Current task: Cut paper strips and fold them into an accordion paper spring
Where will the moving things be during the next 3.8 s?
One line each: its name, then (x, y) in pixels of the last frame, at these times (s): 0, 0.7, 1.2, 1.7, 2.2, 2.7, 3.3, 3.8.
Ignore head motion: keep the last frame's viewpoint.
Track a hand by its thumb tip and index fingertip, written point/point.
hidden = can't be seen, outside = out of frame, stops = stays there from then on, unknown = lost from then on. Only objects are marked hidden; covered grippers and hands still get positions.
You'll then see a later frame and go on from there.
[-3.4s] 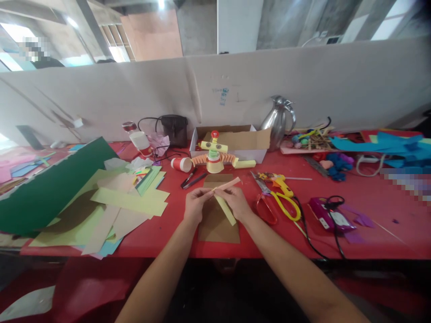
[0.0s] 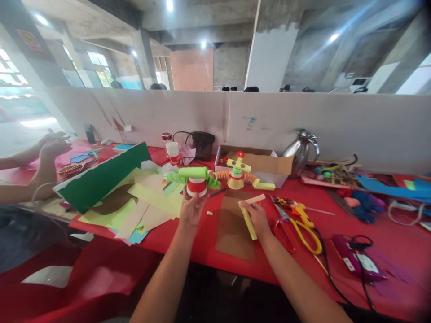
joined yellow and peach paper strips: (244, 207) (244, 208) (245, 207) (245, 207) (244, 208) (214, 209) (219, 210) (249, 207)
red paper cup figure with green spring arms: (196, 183) (196, 186) (199, 187) (201, 188) stops
left hand: (198, 191)/(189, 180) (198, 195)/(191, 188) (201, 199)/(192, 193) (203, 200)/(195, 192) (206, 201)/(197, 192) (208, 202)/(200, 192) (206, 203)/(199, 193) (203, 201)/(197, 193)
right hand: (242, 202)/(242, 207) (242, 202)/(241, 205) (242, 202)/(241, 205) (242, 202)/(241, 205) (242, 203)/(240, 205) (214, 207)/(212, 209) (219, 210)/(215, 214) (247, 202)/(247, 204)

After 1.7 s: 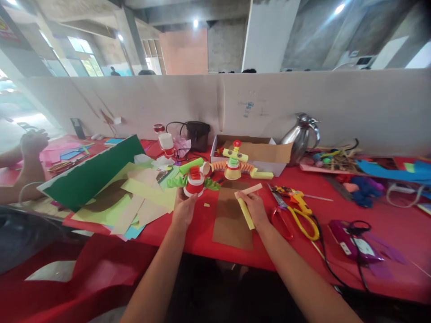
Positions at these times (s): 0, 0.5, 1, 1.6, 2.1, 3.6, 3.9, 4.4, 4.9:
joined yellow and peach paper strips: (241, 198) (240, 199) (207, 202) (213, 203) (245, 198) (209, 206) (210, 203) (207, 205) (206, 207)
right hand: (238, 193)/(237, 196) (237, 194)/(236, 196) (208, 200)/(206, 202) (213, 203)/(209, 207) (243, 193)/(242, 195) (209, 203)/(207, 207) (210, 203)/(206, 206) (206, 204)/(204, 207) (206, 206)/(204, 208)

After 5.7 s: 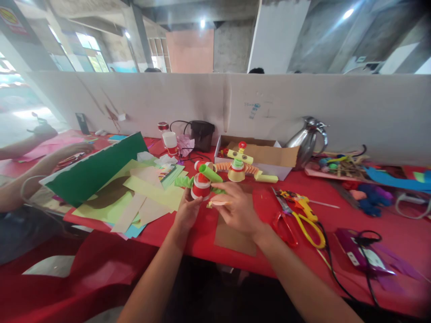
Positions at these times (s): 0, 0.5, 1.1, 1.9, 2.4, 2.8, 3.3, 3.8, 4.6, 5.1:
joined yellow and peach paper strips: (215, 204) (210, 203) (214, 200) (223, 197) (235, 193) (236, 204) (236, 206) stops
red paper cup figure with green spring arms: (201, 184) (201, 184) (202, 185) (199, 183) (196, 184) (196, 184) (195, 185) (196, 185) (188, 182) (155, 182)
left hand: (204, 197)/(197, 183) (204, 197)/(197, 183) (203, 198)/(198, 188) (200, 196)/(195, 185) (196, 194)/(189, 186) (196, 193)/(190, 186) (196, 194)/(190, 187) (197, 194)/(190, 186) (190, 192)/(182, 187) (164, 193)/(157, 188)
right hand: (216, 203)/(210, 204) (211, 201)/(209, 203) (215, 199)/(214, 202) (219, 194)/(216, 195) (231, 188)/(231, 189) (233, 200)/(232, 202) (233, 202)/(232, 203) stops

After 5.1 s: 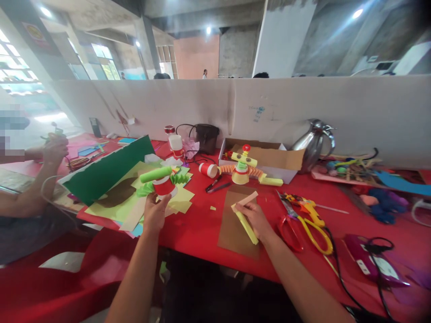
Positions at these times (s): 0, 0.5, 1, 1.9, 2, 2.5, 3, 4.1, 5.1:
joined yellow and peach paper strips: (239, 210) (239, 210) (240, 209) (242, 204) (240, 204) (242, 205) (242, 205) (222, 203) (223, 198)
red paper cup figure with green spring arms: (162, 183) (148, 189) (145, 196) stops
left hand: (170, 194)/(163, 189) (155, 197)/(145, 197) (157, 206)/(146, 215) (241, 202)/(240, 198) (239, 202)/(239, 198) (241, 202)/(241, 198) (241, 202)/(240, 199) (224, 194)/(220, 193) (223, 192)/(221, 192)
right hand: (236, 205)/(235, 207) (235, 206)/(235, 208) (236, 205)/(235, 207) (242, 200)/(240, 201) (241, 200)/(239, 201) (243, 199)/(240, 200) (242, 200)/(240, 200) (239, 205)/(236, 195) (235, 208)/(228, 201)

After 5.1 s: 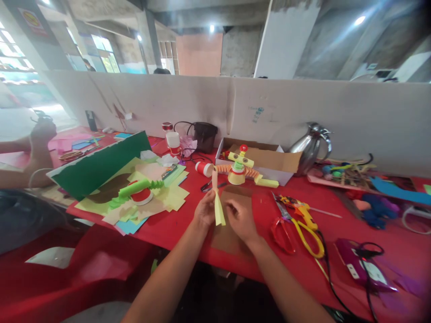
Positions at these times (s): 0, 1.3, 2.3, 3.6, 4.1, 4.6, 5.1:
joined yellow and peach paper strips: (217, 197) (230, 196) (233, 197) (235, 197) (233, 196) stops
left hand: (217, 192)/(215, 192) (231, 201)/(228, 198) (233, 200)/(231, 198) (184, 186)/(178, 180) (233, 199)/(232, 200) (229, 198)/(230, 200) (230, 200)/(228, 200)
right hand: (229, 208)/(222, 201) (233, 201)/(232, 200) (234, 200)/(234, 200) (234, 201)/(236, 202) (234, 200)/(233, 201) stops

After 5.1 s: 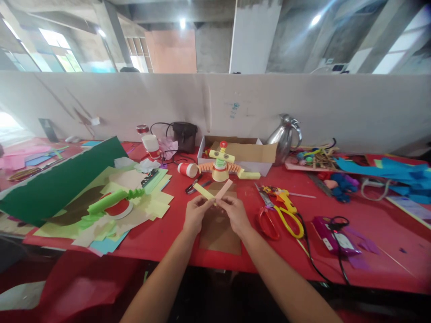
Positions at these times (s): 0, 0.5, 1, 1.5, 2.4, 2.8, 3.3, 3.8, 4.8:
left hand: (214, 200)/(213, 199) (214, 199)/(212, 198) (214, 201)/(211, 198) (212, 199)/(208, 202) (216, 200)/(212, 197) (216, 200)/(211, 196) (219, 204)/(213, 194) (215, 199)/(215, 206) (216, 200)/(213, 208)
right hand: (216, 199)/(216, 201) (217, 199)/(215, 198) (216, 201)/(211, 196) (216, 201)/(212, 197) (219, 197)/(217, 196) (217, 197)/(215, 195) (226, 191)/(226, 193) (217, 198)/(215, 198) (217, 200)/(219, 203)

